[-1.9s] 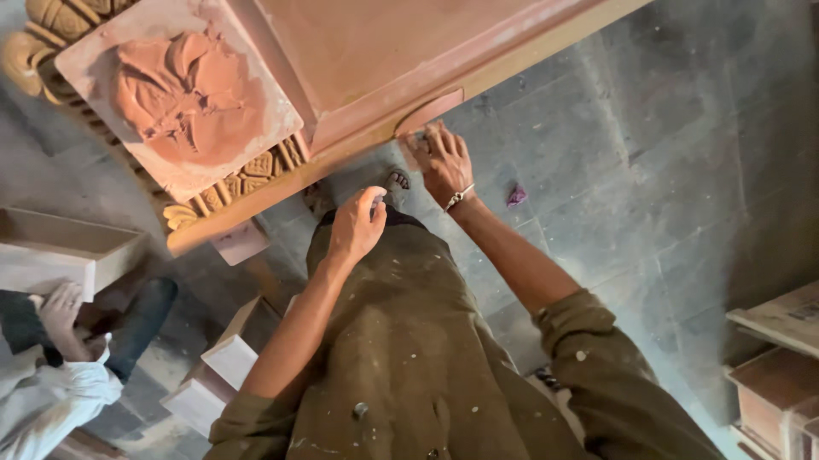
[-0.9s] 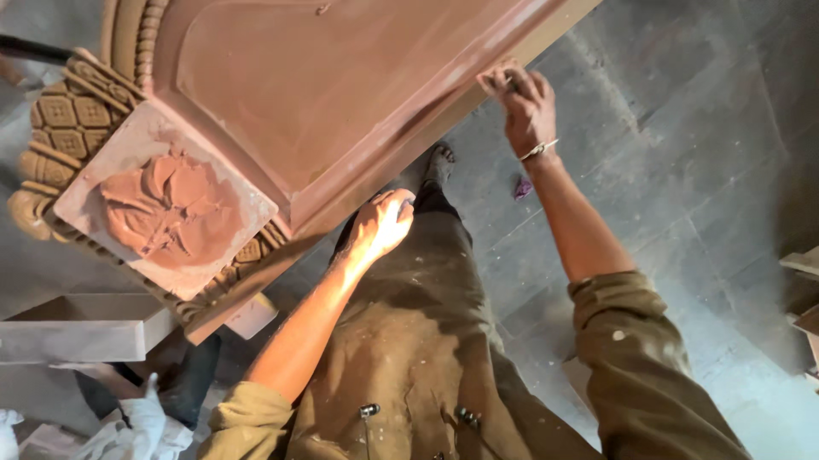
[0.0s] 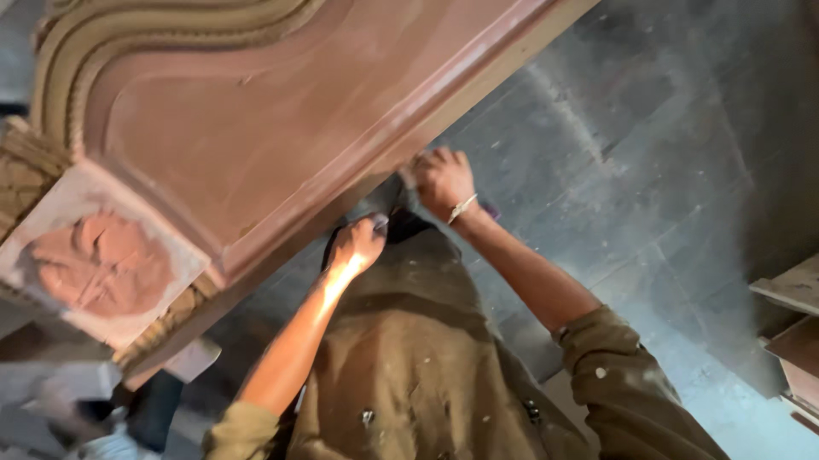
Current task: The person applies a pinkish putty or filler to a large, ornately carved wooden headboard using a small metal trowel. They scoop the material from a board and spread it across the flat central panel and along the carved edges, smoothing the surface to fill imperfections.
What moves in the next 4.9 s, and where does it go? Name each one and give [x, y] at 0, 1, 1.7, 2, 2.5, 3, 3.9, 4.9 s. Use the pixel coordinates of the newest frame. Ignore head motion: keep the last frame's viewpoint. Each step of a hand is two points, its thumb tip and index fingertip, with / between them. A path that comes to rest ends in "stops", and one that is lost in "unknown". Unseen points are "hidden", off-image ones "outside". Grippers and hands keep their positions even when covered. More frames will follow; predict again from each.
small square metal putty scraper: [413, 167] [474, 97] [586, 3] [577, 14] [581, 21] outside outside outside
left hand: [383, 223]/[382, 215] [432, 186]/[430, 179] [509, 133]/[505, 126] [519, 128]/[515, 120] [532, 110]/[528, 104] [589, 66]/[582, 61] [608, 44]/[599, 40] [611, 47]/[605, 40]
right hand: [428, 179]/[412, 164] [484, 110]/[483, 95] [577, 43]/[566, 16] [610, 18]/outside [588, 49]/[580, 32] outside outside outside

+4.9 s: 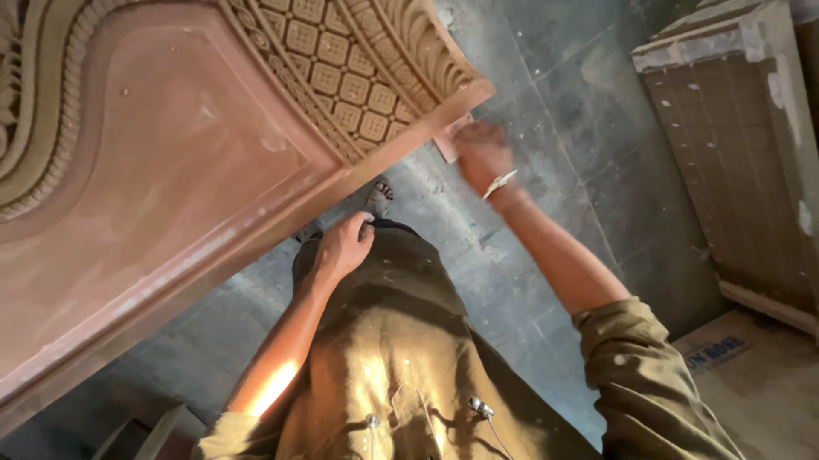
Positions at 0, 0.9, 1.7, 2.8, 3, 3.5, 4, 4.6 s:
small square metal putty scraper: [456, 135] [463, 136] [503, 118] [489, 14] outside [537, 9] [545, 28] [523, 20]
left hand: [370, 228]/[369, 218] [442, 192]/[449, 187] [475, 97]/[493, 92] [471, 35]/[459, 19] [485, 18]/[475, 4] [524, 46]/[511, 38] [535, 61]/[518, 55] [507, 55]/[497, 43]
right hand: [468, 146]/[459, 129] [494, 148]/[479, 135] [572, 59]/[527, 38] outside outside [466, 47]/[453, 75] [469, 47]/[456, 77] outside/[501, 25]

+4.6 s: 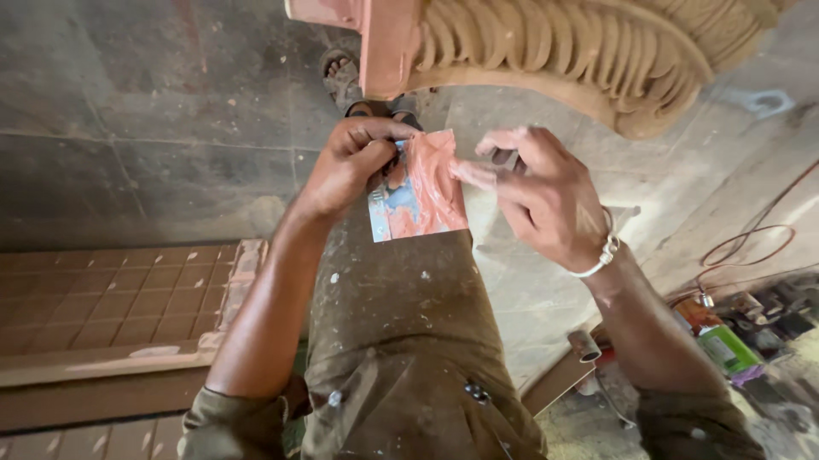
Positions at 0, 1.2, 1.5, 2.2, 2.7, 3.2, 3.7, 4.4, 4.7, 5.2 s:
small square metal putty scraper: [418, 188] [467, 185] [488, 173] [505, 189] [520, 192] [535, 200] [551, 195] [547, 195] [559, 193] [592, 195]
left hand: [391, 145]/[416, 141] [443, 146]/[470, 141] [465, 133]/[490, 131] [481, 153]/[504, 151] [501, 155]/[524, 152] [522, 161]/[542, 162] [540, 154]/[559, 157] [540, 156]/[558, 158] [551, 156]/[568, 162] [593, 153]/[612, 157]
right hand: [507, 178]/[464, 166] [552, 153]/[518, 142] [603, 127]/[580, 118] [630, 68]/[602, 37] [675, 114]/[667, 76] [659, 147]/[633, 128] [652, 171]/[666, 143] [654, 164]/[675, 127] [682, 144]/[688, 115] [661, 185]/[646, 167]

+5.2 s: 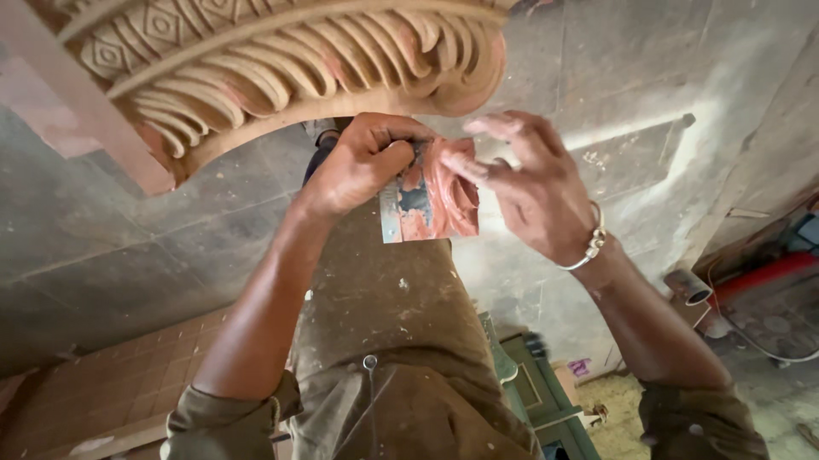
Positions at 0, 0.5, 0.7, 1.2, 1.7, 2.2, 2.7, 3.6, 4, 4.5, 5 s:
small square metal putty scraper: [430, 192] [431, 182] [427, 182] [390, 159] [378, 183] [356, 197] [314, 205] [281, 215] [236, 194] [194, 164] [169, 169]
left hand: [408, 150]/[437, 143] [403, 146]/[431, 136] [400, 147]/[426, 140] [345, 130]/[376, 115] [337, 154]/[364, 139] [316, 166]/[342, 153] [272, 177]/[295, 165] [238, 191]/[260, 174] [188, 162]/[213, 139] [140, 132]/[169, 111] [120, 138]/[146, 112]
right hand: [493, 158]/[444, 153] [554, 28]/outside [560, 50]/[519, 18] [463, 71]/[430, 91] [420, 11]/outside [429, 3]/outside [279, 33]/outside [195, 58]/[118, 31] [248, 135]/[204, 155] outside outside

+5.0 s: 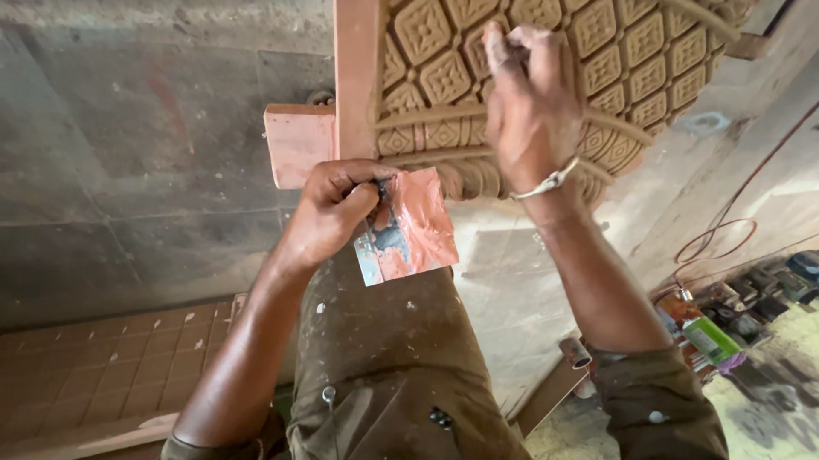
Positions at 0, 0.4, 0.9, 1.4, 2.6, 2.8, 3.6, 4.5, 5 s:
small square metal putty scraper: [406, 227] [412, 229] [411, 213] [505, 274] [568, 439] [559, 408] [588, 369] outside outside
left hand: [372, 194]/[404, 183] [380, 194]/[413, 183] [390, 177]/[410, 162] [490, 231]/[512, 237] [534, 456]/[571, 428] [532, 418]/[570, 389] [568, 364]/[605, 359] outside outside
right hand: [504, 53]/[490, 18] [517, 70]/[496, 23] [545, 256]/[487, 256] [670, 311]/[659, 295] outside outside [733, 410]/outside outside outside

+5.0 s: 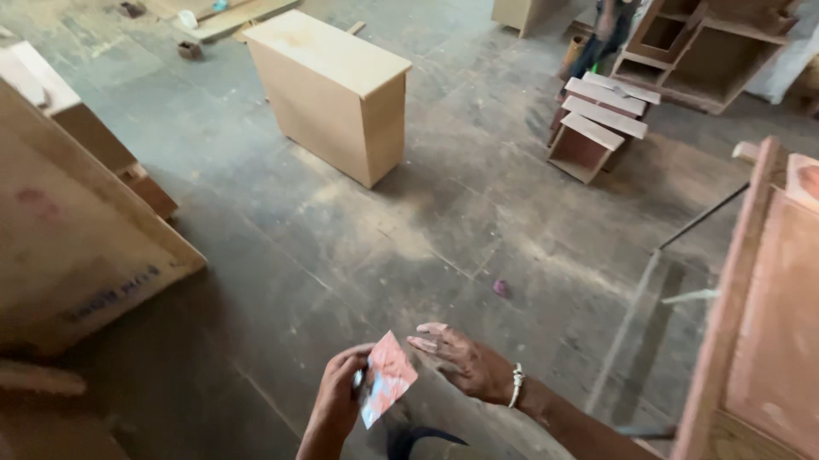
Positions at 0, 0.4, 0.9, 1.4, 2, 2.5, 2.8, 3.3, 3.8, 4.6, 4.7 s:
small square metal putty scraper: [385, 379] [299, 314] [239, 244] [274, 260] [379, 376] [486, 424] [565, 455] outside outside outside outside
left hand: [362, 366]/[378, 354] [283, 300]/[301, 291] [225, 235]/[242, 231] [268, 246]/[282, 246] [387, 345]/[394, 357] [504, 395]/[507, 408] [584, 427]/[574, 437] outside outside outside outside
right hand: [431, 371]/[409, 339] [327, 272]/[292, 254] [250, 230]/[231, 206] [293, 274]/[289, 238] [416, 404]/[404, 364] [523, 457]/[513, 418] outside/[588, 459] outside outside outside outside

